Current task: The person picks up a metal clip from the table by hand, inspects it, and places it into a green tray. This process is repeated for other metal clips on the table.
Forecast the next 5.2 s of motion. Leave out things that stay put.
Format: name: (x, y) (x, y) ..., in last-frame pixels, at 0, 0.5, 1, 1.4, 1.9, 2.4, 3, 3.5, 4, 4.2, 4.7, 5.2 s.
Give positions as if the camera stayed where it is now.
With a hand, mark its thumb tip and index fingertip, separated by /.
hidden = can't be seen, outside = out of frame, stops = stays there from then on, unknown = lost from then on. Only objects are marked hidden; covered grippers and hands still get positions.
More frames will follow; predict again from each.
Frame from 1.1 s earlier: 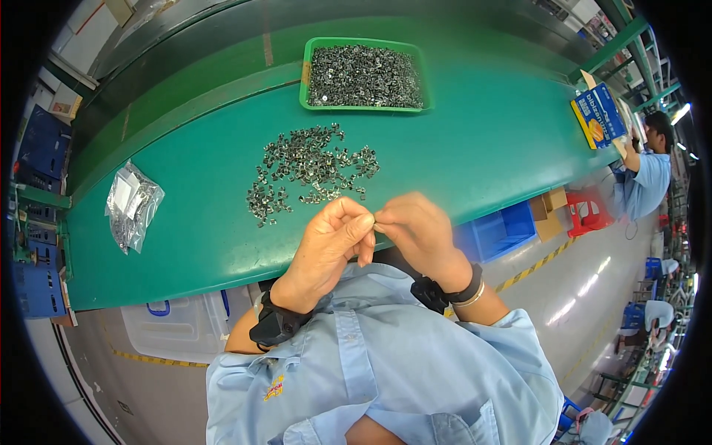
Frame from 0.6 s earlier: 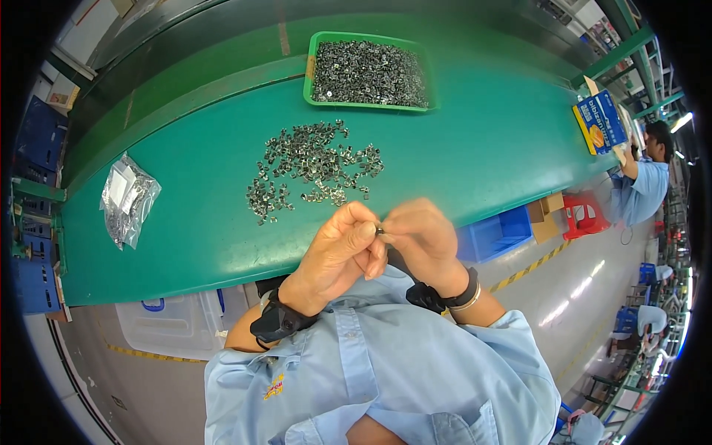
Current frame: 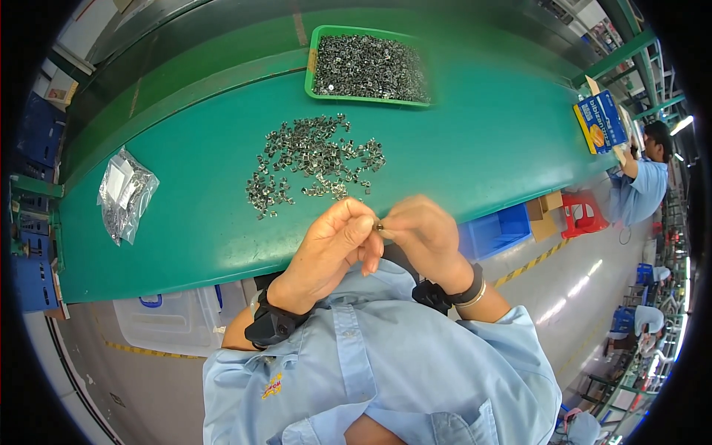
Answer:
small metal clip: (378, 226) (382, 216) (388, 85) hidden hidden hidden hidden hidden hidden hidden hidden hidden
small metal clip: hidden hidden hidden (384, 149) (383, 203) (380, 214) (391, 219) (390, 228) (386, 226) (387, 221) (386, 217) hidden
left hand: (367, 217)/(370, 225) (368, 211)/(376, 215) (352, 209)/(366, 206) unknown
right hand: (384, 230)/(389, 225) (386, 218)/(393, 212) (396, 91)/(393, 83) (395, 152)/(391, 143) (393, 207)/(393, 196) (387, 219)/(390, 210) (395, 228)/(399, 216) (393, 231)/(401, 225) (389, 229)/(394, 223) (390, 229)/(395, 220) (390, 223)/(393, 216) (395, 80)/(396, 73)

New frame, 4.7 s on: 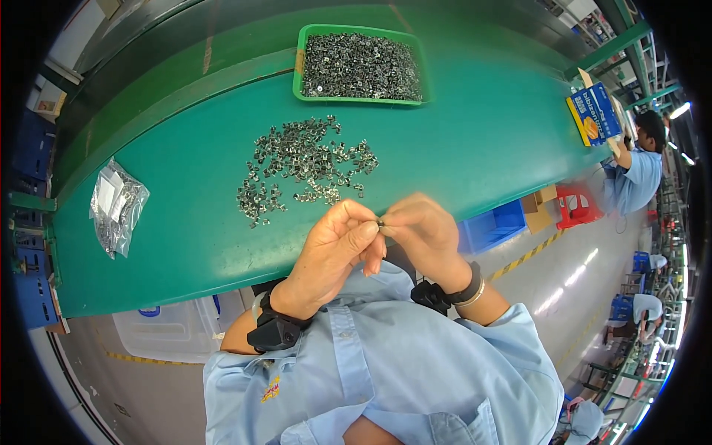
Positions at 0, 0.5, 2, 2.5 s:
left hand: (368, 220)/(374, 220) (351, 216)/(365, 210) (354, 212)/(365, 215) (357, 220)/(362, 228)
right hand: (384, 227)/(388, 221) (385, 80)/(386, 73) unknown

